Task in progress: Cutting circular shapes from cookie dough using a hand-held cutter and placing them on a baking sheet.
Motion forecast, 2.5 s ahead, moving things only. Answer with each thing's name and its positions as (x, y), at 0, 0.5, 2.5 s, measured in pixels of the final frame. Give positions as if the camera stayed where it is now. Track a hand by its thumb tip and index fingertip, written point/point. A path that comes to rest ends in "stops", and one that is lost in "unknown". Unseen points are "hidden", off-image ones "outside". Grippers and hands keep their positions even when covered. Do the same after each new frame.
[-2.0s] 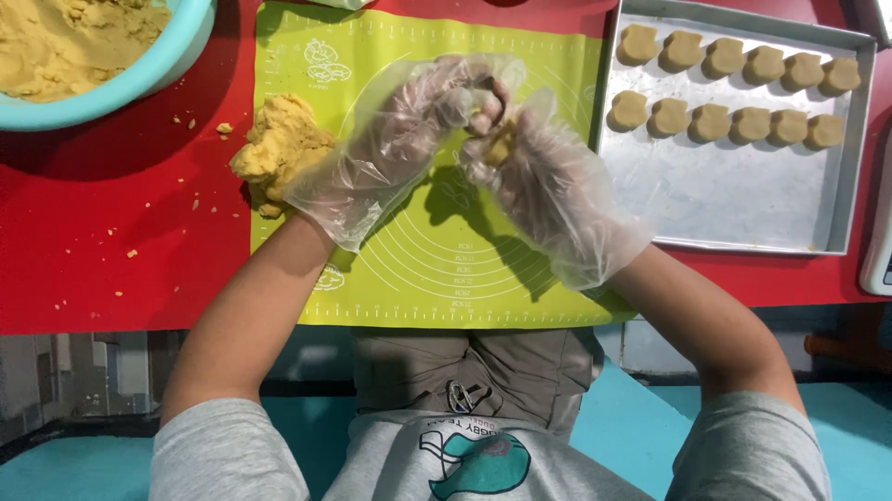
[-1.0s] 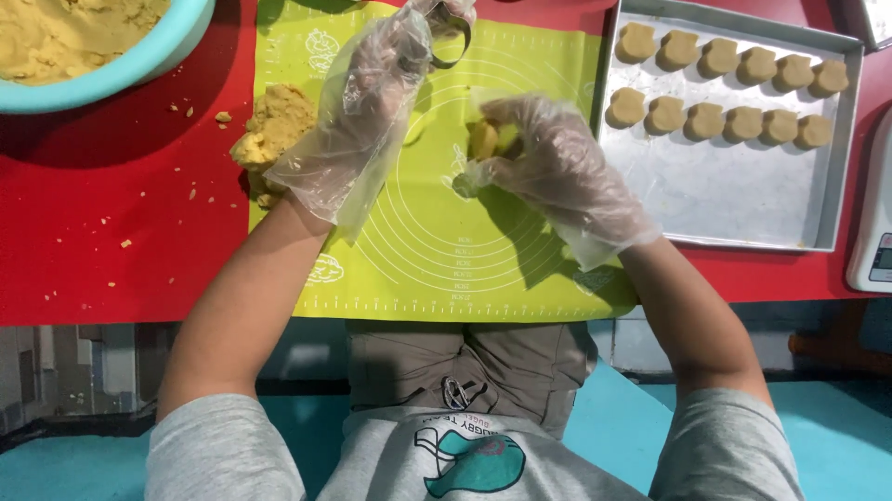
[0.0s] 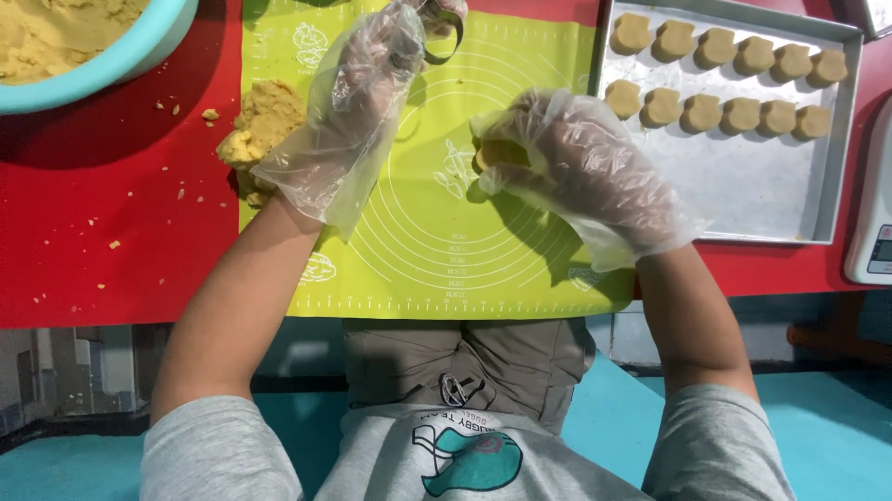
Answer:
metal cookie cutter: (440, 38) (441, 46) (502, 165)
left hand: (359, 65)/(354, 44) (368, 73)/(373, 62) (451, 150)/(459, 114)
right hand: (490, 168)/(500, 125) (499, 173)/(495, 124) (588, 218)/(595, 158)

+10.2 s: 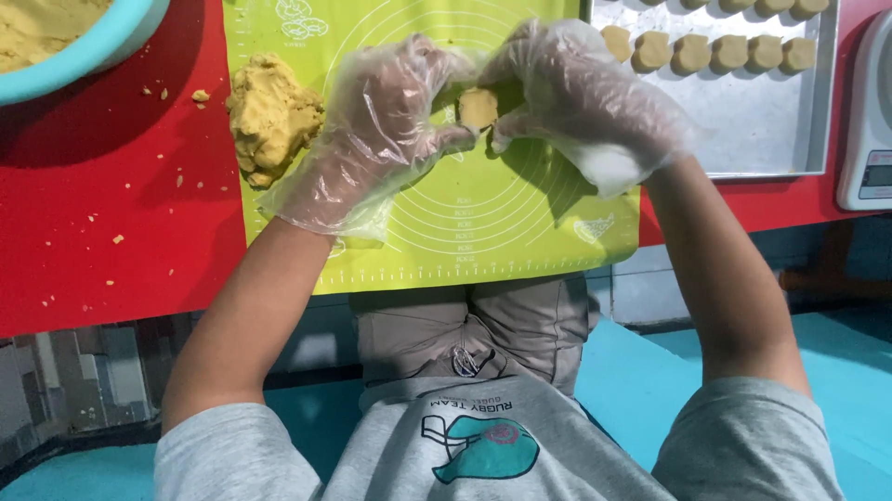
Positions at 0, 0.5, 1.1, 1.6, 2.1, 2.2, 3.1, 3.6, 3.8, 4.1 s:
left hand: (478, 123)/(457, 69) (480, 116)/(451, 72) (468, 114)/(437, 78) (474, 126)/(412, 82) (478, 123)/(433, 101) (474, 130)/(409, 77) (465, 129)/(423, 86) (477, 148)/(412, 83) (480, 171)/(451, 140) (480, 162)/(454, 136)
right hand: (498, 129)/(482, 93) (482, 99)/(462, 98) (487, 99)/(484, 92) (492, 103)/(513, 105) (468, 186)/(510, 113) (465, 161)/(519, 129) (466, 168)/(505, 160) (486, 158)/(485, 163) (495, 158)/(493, 147) (510, 165)/(505, 174)

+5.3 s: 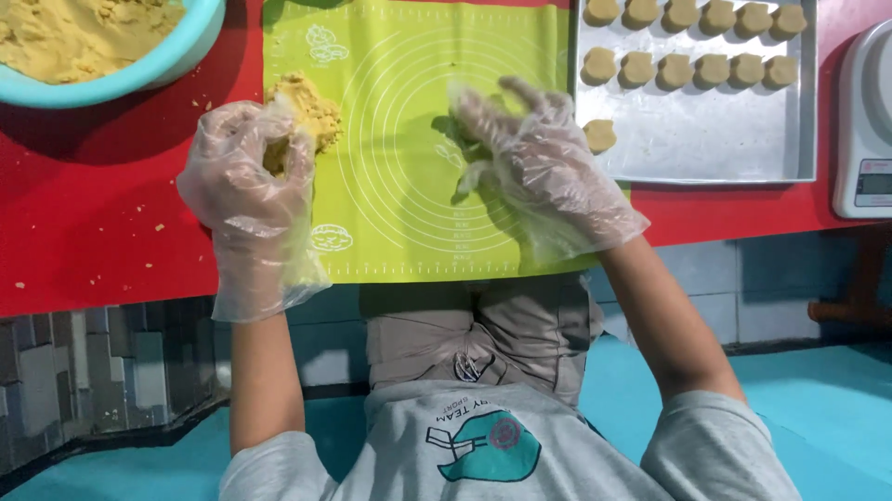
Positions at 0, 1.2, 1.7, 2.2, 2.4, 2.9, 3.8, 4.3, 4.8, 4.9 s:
metal cookie cutter: (476, 125) (476, 125) (476, 125) (476, 125) (476, 125) (474, 123) (472, 120) (494, 113) (569, 108) (583, 110)
cut dough cookie: (477, 121) (477, 121) (477, 121) (477, 121) (477, 121) (475, 121) (474, 120) (498, 113) (571, 107) (584, 108)
left hand: (289, 124)/(281, 124) (299, 126)/(282, 124) (298, 127)/(279, 124) (297, 129)/(281, 121) (302, 133)/(284, 121) (270, 136)/(256, 97) (295, 132)/(266, 88) (308, 131)/(268, 82) (517, 107)/(540, 113) (553, 105)/(568, 112)
right hand: (463, 172)/(463, 93) (447, 195)/(458, 97) (447, 197)/(467, 97) (491, 197)/(500, 102) (510, 196)/(522, 167) (365, 124)/(411, 154) (480, 129)/(494, 135) (502, 136)/(501, 90) (567, 127)/(595, 65) (572, 118)/(611, 57)

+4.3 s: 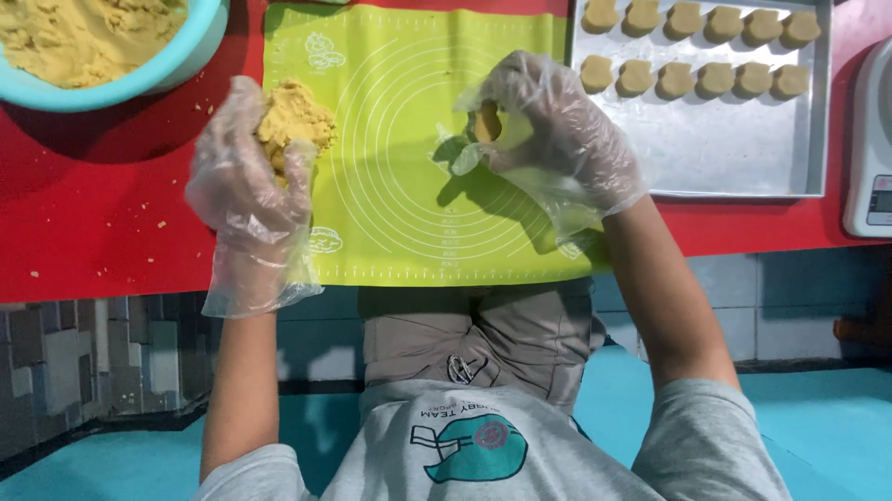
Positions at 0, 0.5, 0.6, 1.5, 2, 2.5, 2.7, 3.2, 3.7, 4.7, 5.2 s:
metal cookie cutter: (482, 122) (552, 120) (564, 122) (535, 111) (541, 112) (540, 102) (535, 89) (549, 97) (524, 67) (516, 68) (510, 85)
cut dough cookie: (486, 122) (554, 119) (565, 121) (536, 112) (541, 113) (539, 108) (535, 96) (551, 115) (614, 130) (637, 139) (630, 142)
left hand: (290, 140)/(255, 92) (504, 117)/(529, 123) (536, 117)/(555, 123) (473, 143)/(538, 85) (480, 142)/(530, 99) (499, 120)/(531, 96) (509, 107)/(536, 91) (535, 97)/(552, 89) (502, 62)/(501, 71) (483, 73)/(483, 47) (473, 97)/(505, 61)
right hand: (491, 146)/(488, 100) (548, 140)/(568, 80) (553, 131)/(585, 72) (571, 120)/(536, 123) (579, 80)/(532, 95) (555, 89)/(522, 95) (566, 114)/(541, 112) (577, 94)/(538, 87) (598, 131)/(598, 122) (637, 158)/(648, 126) (627, 161)/(647, 121)

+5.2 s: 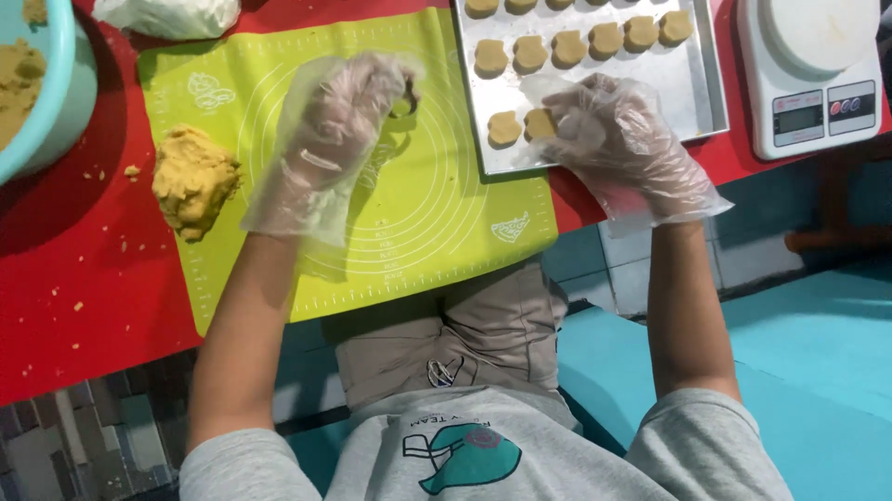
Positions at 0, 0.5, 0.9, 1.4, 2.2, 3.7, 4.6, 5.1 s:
metal cookie cutter: (403, 95) (353, 168) hidden hidden hidden hidden hidden hidden
large lump of dough: (194, 180) (192, 185) (191, 189) (210, 176) (204, 187) (197, 210) stops
small piece of dough: hidden hidden hidden hidden (247, 158) (367, 151) (376, 159) hidden
left hand: (371, 113)/(392, 72) (242, 155)/(230, 127) (214, 217)/(122, 168) (237, 193)/(153, 174) (229, 200)/(155, 189) (390, 164)/(354, 108) (394, 194)/(303, 125) (265, 149)/(278, 127)
right hand: (540, 143)/(550, 101) (460, 175)/(451, 116) (249, 185)/(174, 136) (249, 140)/(211, 120) (259, 161)/(236, 130) (334, 96)/(321, 56) (315, 69)/(311, 62) (282, 116)/(283, 52)

